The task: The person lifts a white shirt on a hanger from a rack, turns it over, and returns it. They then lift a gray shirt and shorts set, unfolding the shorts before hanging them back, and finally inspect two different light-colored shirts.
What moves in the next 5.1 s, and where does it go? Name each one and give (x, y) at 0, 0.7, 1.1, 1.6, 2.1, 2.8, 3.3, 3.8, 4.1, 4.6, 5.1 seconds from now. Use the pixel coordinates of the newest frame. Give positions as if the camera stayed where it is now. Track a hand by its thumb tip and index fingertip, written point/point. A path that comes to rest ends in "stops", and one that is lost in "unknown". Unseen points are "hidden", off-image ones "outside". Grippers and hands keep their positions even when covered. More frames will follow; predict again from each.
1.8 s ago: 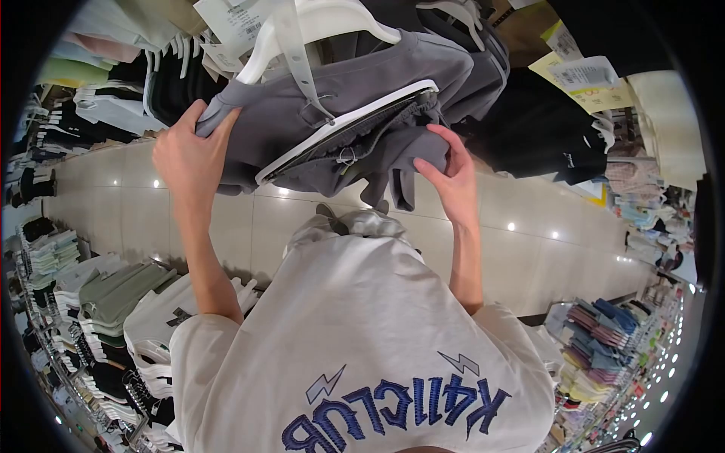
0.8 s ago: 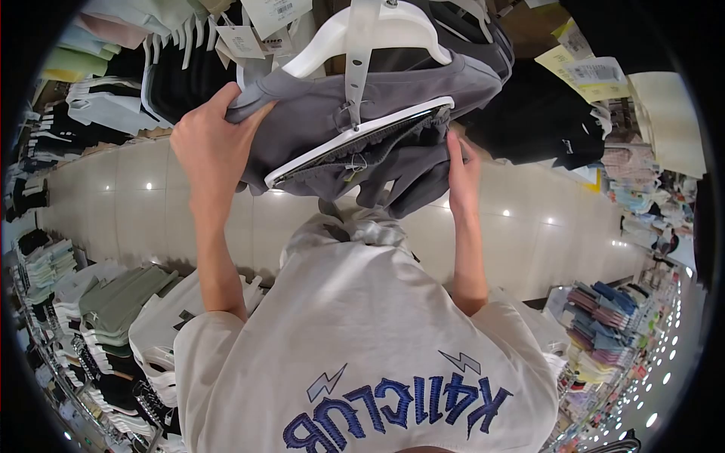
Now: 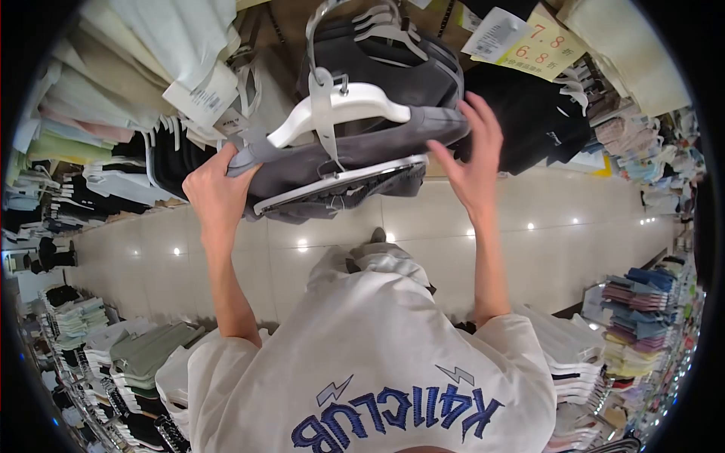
gray shirt and shorts set on hanger: (346, 156) (375, 169) (393, 129) (372, 125) (398, 155) (383, 185) (358, 147) (394, 149) (377, 154) (367, 158) (395, 129)
left hand: (258, 158)/(235, 156) (281, 158)/(265, 154) (305, 171)/(304, 170) (250, 166)/(260, 162) (304, 180)/(304, 171) (264, 177)/(268, 165) (286, 152)/(268, 137) (349, 186)/(337, 178) (341, 192)/(341, 197) (368, 180)/(362, 164) (418, 163)/(415, 139)
right hand: (440, 137)/(463, 105) (480, 145)/(483, 138) (508, 130)/(513, 130) (511, 127)/(516, 122) (504, 131)/(522, 121) (460, 114)/(468, 101) (455, 107)/(458, 102) (431, 122)/(437, 121) (396, 119)/(402, 95) (356, 177)/(361, 148) (414, 115)/(425, 108)

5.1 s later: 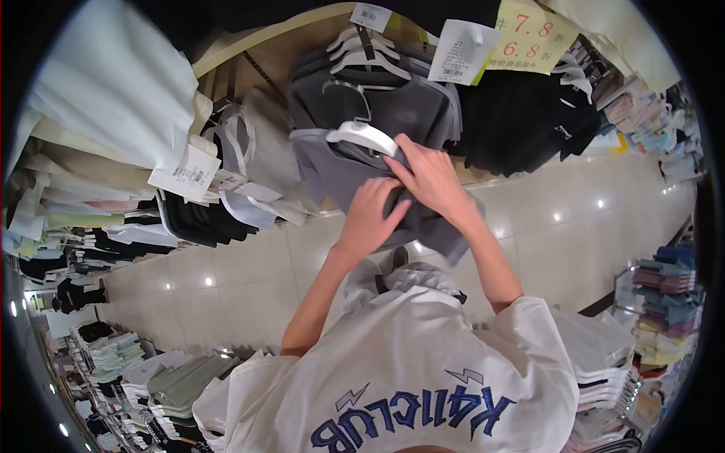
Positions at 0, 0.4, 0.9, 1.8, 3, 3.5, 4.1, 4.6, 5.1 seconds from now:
gray shirt and shorts set on hanger: (368, 187) (386, 158) (382, 148) (348, 157) (328, 162) stops
pale blue T-shirt on hanger: (246, 211) (246, 211) (246, 211) (246, 211) (228, 181) (217, 194) (204, 209) (207, 233) (227, 259)
left hand: (405, 208)/(400, 183) (353, 131)/(339, 126) (352, 122)/(337, 120) (327, 180)/(310, 155) (235, 190)/(227, 184) (222, 191)/(221, 188) (219, 228)/(222, 229) (236, 260)/(234, 251) (261, 298)/(259, 277)
right hand: (391, 161)/(403, 149) (408, 120)/(414, 106) (400, 105)/(403, 94) (386, 119)/(403, 94) (253, 245)/(260, 238) (250, 240)/(254, 236) (218, 237)/(222, 230) (213, 247)/(220, 236) (242, 268)/(250, 264)

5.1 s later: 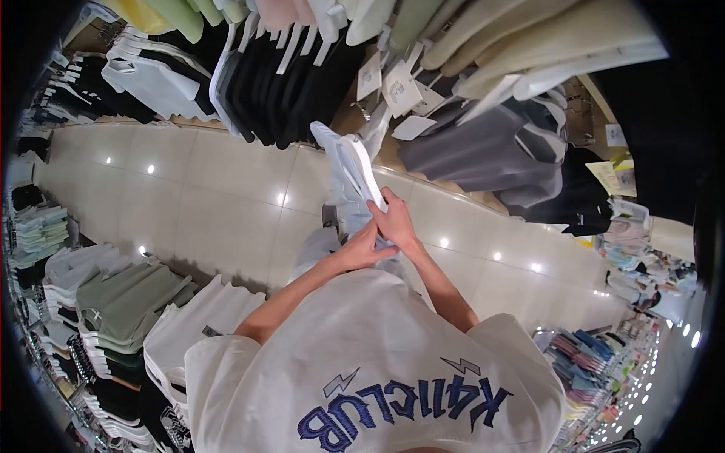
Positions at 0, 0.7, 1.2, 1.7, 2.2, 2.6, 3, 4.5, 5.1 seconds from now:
pale blue T-shirt on hanger: (349, 181) (414, 239) (456, 286) (466, 300) (473, 283) (467, 245) (475, 283) (495, 343) (511, 348)
left hand: (397, 252)/(389, 223) (316, 208)/(292, 181) (336, 225)/(333, 219) (333, 252)/(332, 230) (332, 256)/(331, 241) (353, 250)/(348, 212) (356, 240)/(353, 234) (399, 263)/(379, 214) (401, 272)/(397, 241)
right hand: (372, 204)/(380, 203) (456, 250)/(470, 246) (520, 275)/(531, 283) (563, 281)/(567, 284) (569, 272)/(572, 272) (564, 281)/(568, 284) (564, 283)/(567, 284) (563, 243)/(522, 262) (567, 269)/(533, 293)

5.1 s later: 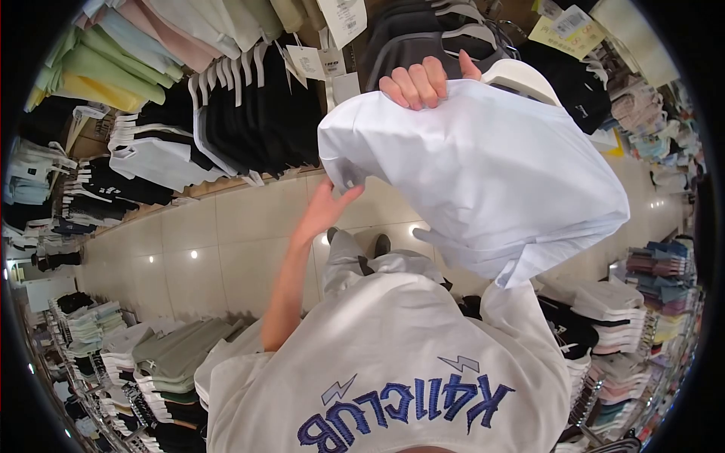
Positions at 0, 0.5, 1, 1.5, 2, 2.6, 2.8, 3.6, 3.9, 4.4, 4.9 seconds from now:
pale blue T-shirt on hanger: (481, 176) (467, 170) (483, 180) (445, 183) (370, 130) (375, 95) (380, 101) (399, 133) (401, 133) (401, 135) (392, 140)
left hand: (362, 189)/(353, 168) (348, 188)/(348, 188) (336, 177)/(339, 178) (350, 194)/(368, 187) (259, 195)/(283, 173) (264, 165)/(273, 156) (251, 166)/(263, 157) (291, 180)/(282, 167) (302, 192)/(302, 177) (294, 173)/(303, 180) (275, 164)/(272, 154)
right hand: (465, 53)/(447, 96) (469, 45)/(450, 88) (487, 40)/(468, 78) (461, 46)/(461, 77) (470, 43)/(489, 69) (484, 36)/(504, 64) (490, 42)/(514, 72) (493, 63)/(516, 86) (478, 68)/(503, 88) (469, 76)/(493, 92) (456, 82)/(476, 90)

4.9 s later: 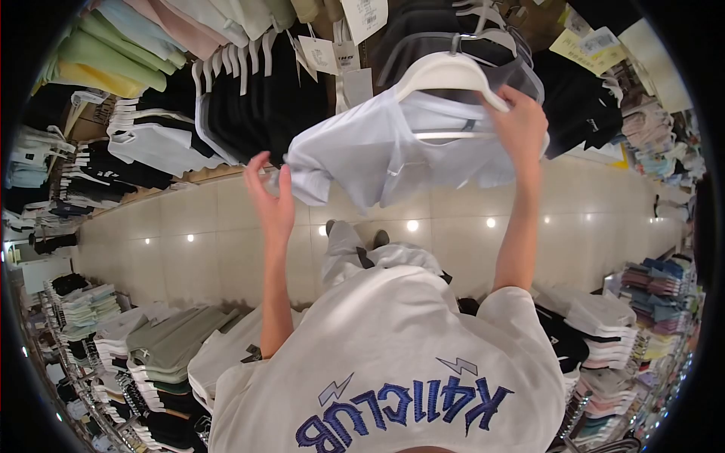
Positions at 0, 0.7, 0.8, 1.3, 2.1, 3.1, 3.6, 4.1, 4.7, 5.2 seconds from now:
pale blue T-shirt on hanger: (408, 149) (371, 180) (361, 180) (334, 173) (324, 168) (302, 175) (320, 186) (308, 175) (290, 213) (237, 186)
left hand: (281, 165)/(278, 154) (353, 133)/(319, 125) (341, 127)/(307, 119) (226, 92)/(202, 86) (160, 116)/(157, 117) (137, 159)/(136, 159) (154, 171)/(163, 171) (164, 174)/(174, 174) (224, 185)/(223, 187) (228, 187)/(224, 185)
right hand: (480, 94)/(499, 104) (415, 137)/(428, 135) (420, 134)/(434, 125) (400, 170)/(428, 151) (431, 195)/(429, 192) (457, 187)/(442, 183) (470, 187)/(448, 182) (446, 186)/(434, 184) (393, 193)/(400, 182) (360, 143)/(373, 125)

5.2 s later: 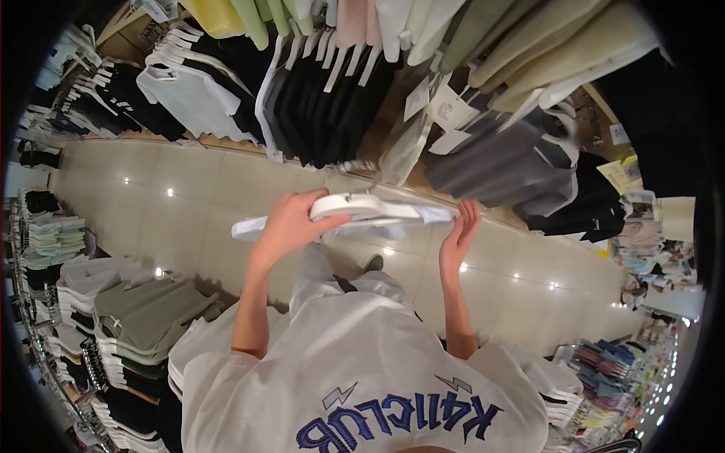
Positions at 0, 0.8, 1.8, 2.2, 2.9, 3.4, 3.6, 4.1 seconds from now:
pale blue T-shirt on hanger: (357, 224) (361, 192) (382, 133) (377, 141) (372, 129) stops
pale lavender-blue T-shirt on hanger: (265, 113) (265, 113) (274, 88) (276, 88) (270, 83) (258, 92) (253, 105) (255, 115)
left hand: (343, 219)/(329, 210) (282, 140)/(279, 129) (268, 102)/(268, 93) (272, 103)/(271, 99) (274, 79)/(271, 81) (255, 94)/(255, 97) (246, 116)/(246, 120) (276, 170)/(272, 159)
right hand: (460, 216)/(473, 202) (391, 203)/(402, 208) (399, 86)/(412, 90) (393, 94)/(408, 98) (374, 121)/(392, 107) (348, 156)/(352, 153) (329, 162)/(332, 159) (247, 142)/(261, 135)

